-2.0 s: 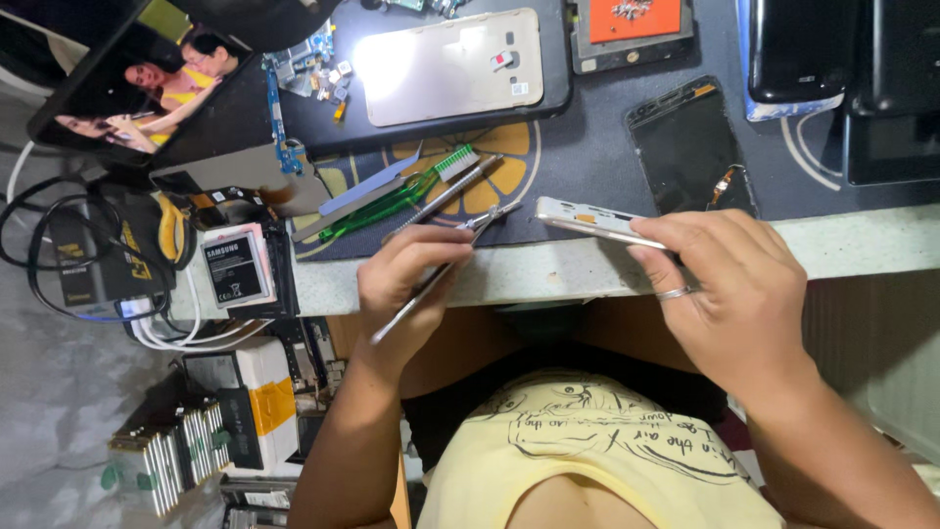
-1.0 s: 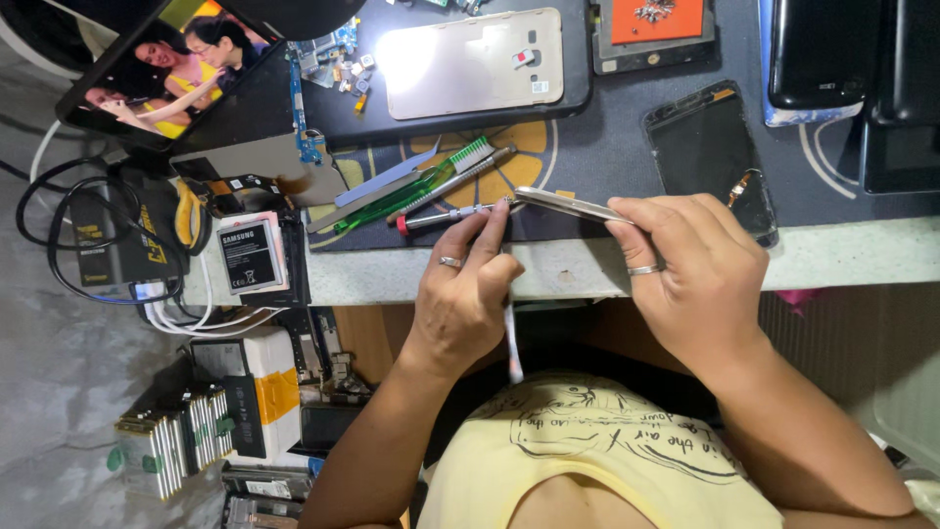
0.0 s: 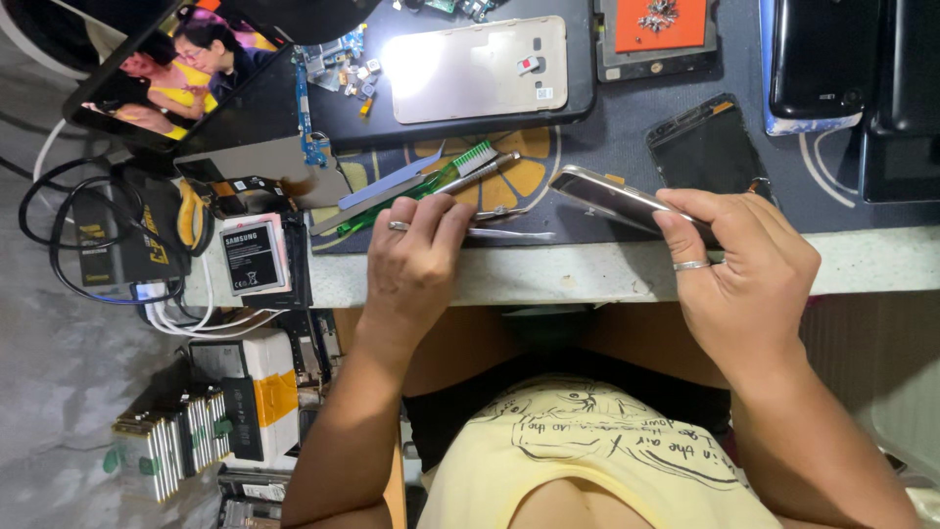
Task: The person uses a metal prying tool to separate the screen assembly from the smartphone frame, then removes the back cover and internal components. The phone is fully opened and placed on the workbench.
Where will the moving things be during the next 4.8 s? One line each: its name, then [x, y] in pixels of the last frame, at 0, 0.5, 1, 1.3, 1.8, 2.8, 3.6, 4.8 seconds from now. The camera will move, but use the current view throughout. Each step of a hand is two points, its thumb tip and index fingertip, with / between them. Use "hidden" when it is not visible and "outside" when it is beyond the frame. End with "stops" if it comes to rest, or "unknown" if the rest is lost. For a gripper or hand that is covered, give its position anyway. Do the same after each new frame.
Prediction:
silver smartphone frame: [634, 207] [621, 198] [620, 200] [624, 198] [621, 195] [627, 189] [625, 217] [615, 195]
metal prying tool: [477, 232] [455, 240] [431, 324] [512, 291] [528, 280] [533, 252] [532, 290] [474, 265]
left hand: [462, 223]/[469, 204] [442, 227]/[450, 201] [504, 303]/[500, 248] [557, 247]/[559, 235] [579, 241]/[570, 228] [590, 199]/[575, 187] [583, 235]/[562, 232] [522, 212]/[503, 208]
right hand: [661, 210]/[675, 194] [632, 203]/[645, 197] [622, 205]/[637, 203] [629, 200]/[639, 198] [628, 184]/[644, 184] [598, 188]/[644, 172] [610, 202]/[617, 176] [623, 185]/[607, 178]

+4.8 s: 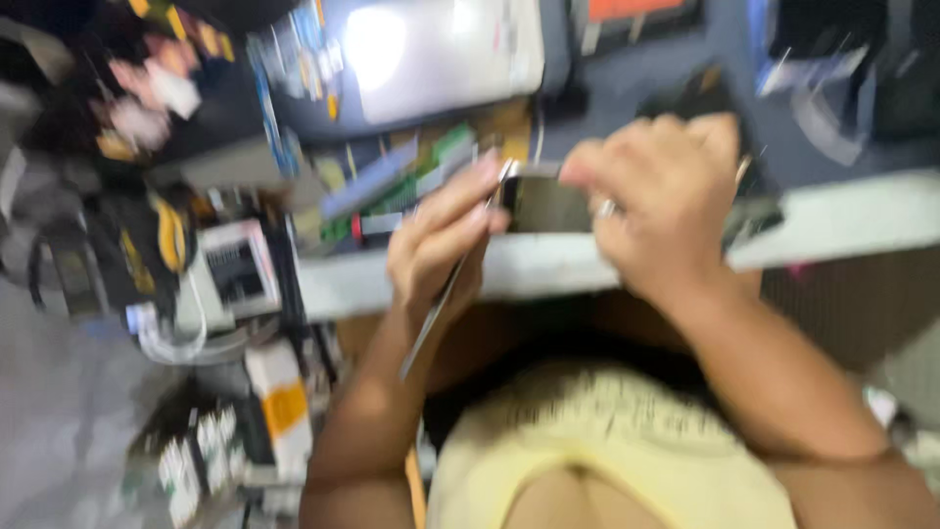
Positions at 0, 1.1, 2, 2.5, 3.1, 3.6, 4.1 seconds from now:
silver smartphone frame: [587, 198] [588, 226] [589, 232] [592, 227] [566, 232] [629, 212] [556, 185]
metal prying tool: [455, 276] [582, 250] [541, 333] [545, 323] [501, 319] [554, 256] [481, 255]
black phone screen panel: [705, 150] [705, 150] [715, 202] [840, 476] hidden hidden hidden
left hand: [499, 222]/[478, 220] [562, 230]/[553, 209] [531, 276]/[528, 255] [537, 265]/[533, 247] [513, 261]/[502, 250] [548, 238]/[555, 214] [478, 229]/[473, 211]
right hand: [597, 188]/[580, 183] [633, 236]/[611, 204] [679, 250]/[735, 202] [814, 474]/[855, 455] [875, 413]/[890, 424] [727, 304]/[742, 300] [673, 226]/[679, 194]

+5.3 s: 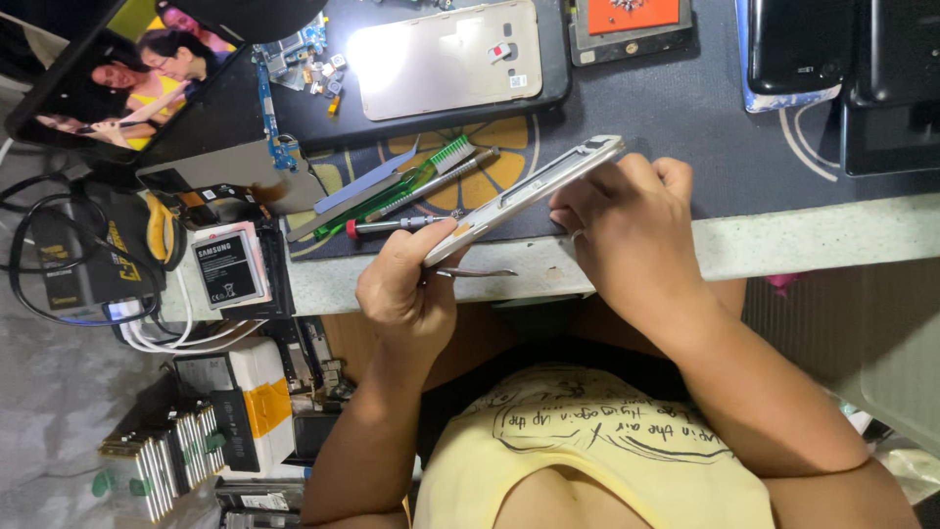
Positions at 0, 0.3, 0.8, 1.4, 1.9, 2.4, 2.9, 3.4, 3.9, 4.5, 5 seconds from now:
silver smartphone frame: [524, 195] [522, 201] [521, 203] [528, 204] [534, 208] [545, 207] [630, 225] [639, 221] [617, 195] [632, 200] [617, 206]
metal prying tool: [444, 272] [441, 275] [439, 280] [445, 281] [451, 278] [462, 277] [537, 284] [543, 278] [546, 244] [484, 261] [409, 282]
left hand: [455, 235]/[446, 218] [443, 241]/[445, 220] [440, 247]/[441, 224] [454, 244]/[449, 226] [459, 248]/[456, 226] [472, 248]/[469, 228] [511, 258]/[538, 230] [536, 247]/[550, 227] [533, 235]/[540, 209] [526, 216]/[556, 185] [461, 278]/[498, 226]
right hand: [560, 217]/[562, 207] [565, 242]/[569, 230] [551, 253]/[547, 245] [554, 309]/[531, 276] [552, 328]/[533, 291] [552, 325]/[536, 289] [802, 426]/[805, 414] [887, 378]/[885, 376] [765, 424]/[766, 421] [628, 227]/[663, 179] [603, 229]/[626, 210]

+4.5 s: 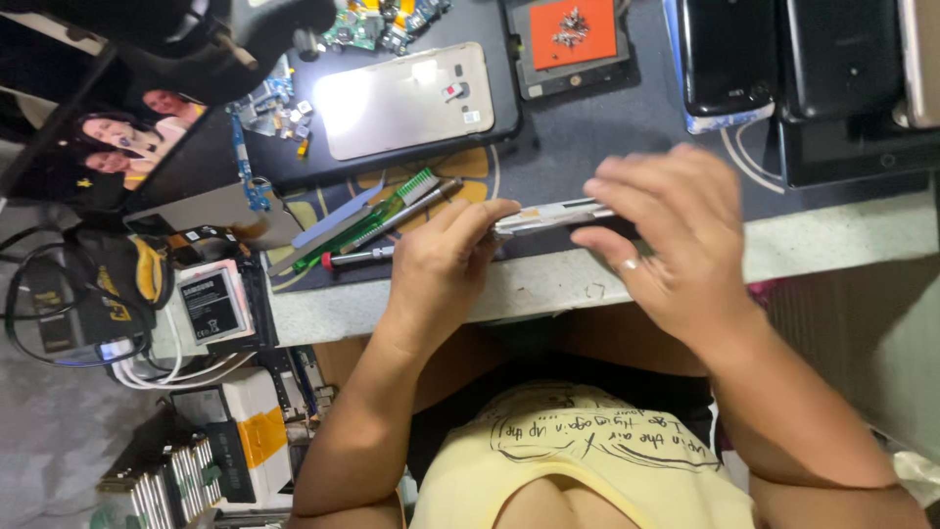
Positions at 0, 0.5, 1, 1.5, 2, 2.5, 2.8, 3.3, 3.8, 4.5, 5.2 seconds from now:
silver smartphone frame: [580, 215] [571, 221] [574, 238] [571, 241] [590, 203] [577, 199] [588, 211] [588, 207] [595, 206] [581, 221] [601, 210]
metal prying tool: [445, 279] [370, 302] [405, 320] [466, 336] [471, 271] [473, 291] [455, 284] [446, 283] [441, 284] [440, 301] [480, 307]
left hand: [490, 235]/[512, 205] [414, 296]/[454, 246] [475, 292]/[465, 280] [501, 291]/[506, 279] [513, 215]/[512, 201] [511, 247]/[515, 231] [481, 235]/[491, 214] [481, 240]/[480, 218] [480, 241]/[480, 219] [483, 257]/[476, 236] [534, 259]/[530, 228]
right hand: [578, 239]/[600, 195] [561, 242]/[579, 224] [574, 275]/[577, 256] [569, 289]/[626, 270] [646, 213]/[703, 184] [634, 228]/[659, 201] [650, 219]/[663, 191] [646, 203]/[656, 191] [640, 199]/[661, 179] [599, 223]/[607, 207] [597, 216]/[635, 186]

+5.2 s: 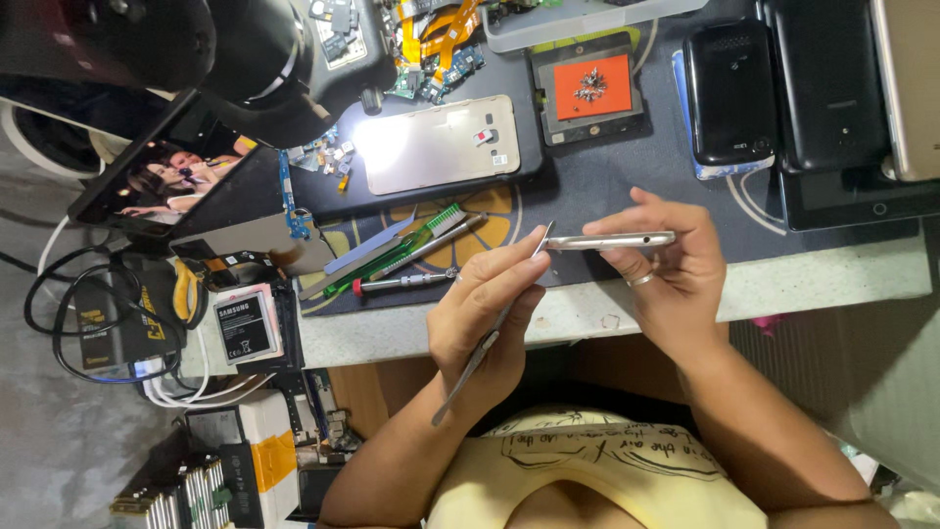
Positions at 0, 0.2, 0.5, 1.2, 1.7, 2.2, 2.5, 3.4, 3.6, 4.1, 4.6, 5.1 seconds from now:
silver smartphone frame: [605, 241] [626, 240] [636, 214] [633, 241] [640, 242] [609, 255] [617, 255] [588, 247] [583, 241] [637, 185] [607, 178] [607, 179]
metal prying tool: [493, 326] [507, 320] [499, 296] [475, 281] [471, 290] [453, 279] [465, 284] [456, 314] [489, 315] [488, 322] [488, 241] [490, 227]
left hand: [543, 283]/[540, 255] [558, 276]/[557, 249] [535, 249]/[541, 226] [511, 250]/[515, 221] [517, 260]/[513, 231] [494, 263]/[491, 222] [508, 268]/[503, 225] [494, 281]/[490, 252] [523, 281]/[522, 257] [532, 280]/[532, 257] [537, 190]/[534, 164] [540, 176]/[534, 156]
right hand: [601, 246]/[636, 220] [619, 256]/[678, 195] [674, 230]/[712, 210] [655, 247]/[692, 236] [665, 248]/[698, 226] [657, 273]/[659, 213] [661, 271]/[654, 216] [644, 259]/[647, 191] [648, 265]/[654, 193] [685, 142]/[681, 142] [633, 96]/[615, 115] [582, 138]/[598, 112]

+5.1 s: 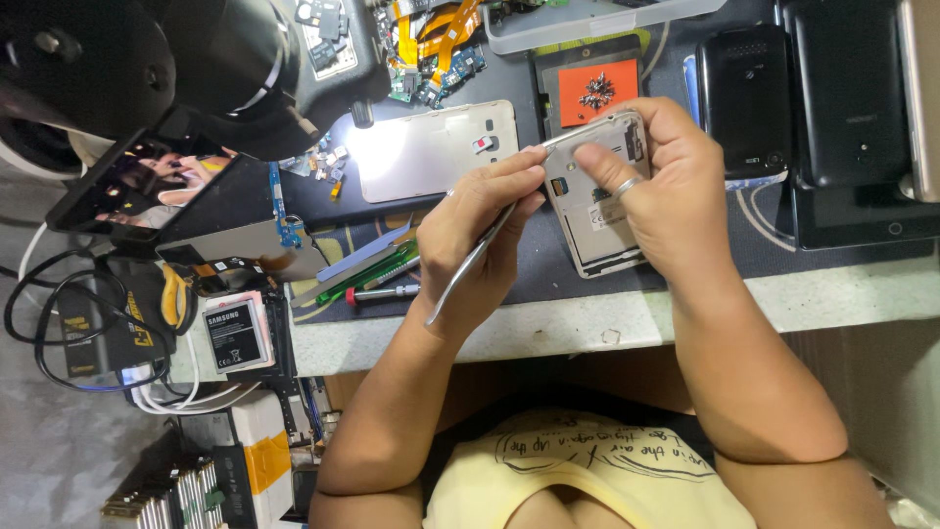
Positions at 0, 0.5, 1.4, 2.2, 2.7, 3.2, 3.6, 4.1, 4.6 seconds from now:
silver smartphone frame: [605, 193] [594, 192] [615, 180] [605, 184] [604, 188] [620, 168] [618, 168] [620, 167] [633, 163]
metal prying tool: [486, 240] [500, 261] [496, 200] [492, 206] [503, 215] [492, 208] [492, 212] [494, 213] [506, 222]
left hand: [538, 190]/[532, 170] [541, 188]/[538, 176] [553, 176]/[545, 169] [553, 181]/[548, 170] [555, 181]/[545, 169] [549, 181]/[541, 176] [557, 182]/[548, 176] [555, 181]/[547, 176] [564, 187]/[554, 185]
right hand: [580, 151]/[597, 125] [555, 171]/[592, 129] [593, 132]/[624, 89] [575, 142]/[623, 97] [570, 144]/[631, 96] [631, 120]/[666, 79] [638, 114]/[664, 68] [643, 123]/[670, 77] [657, 114]/[690, 68]

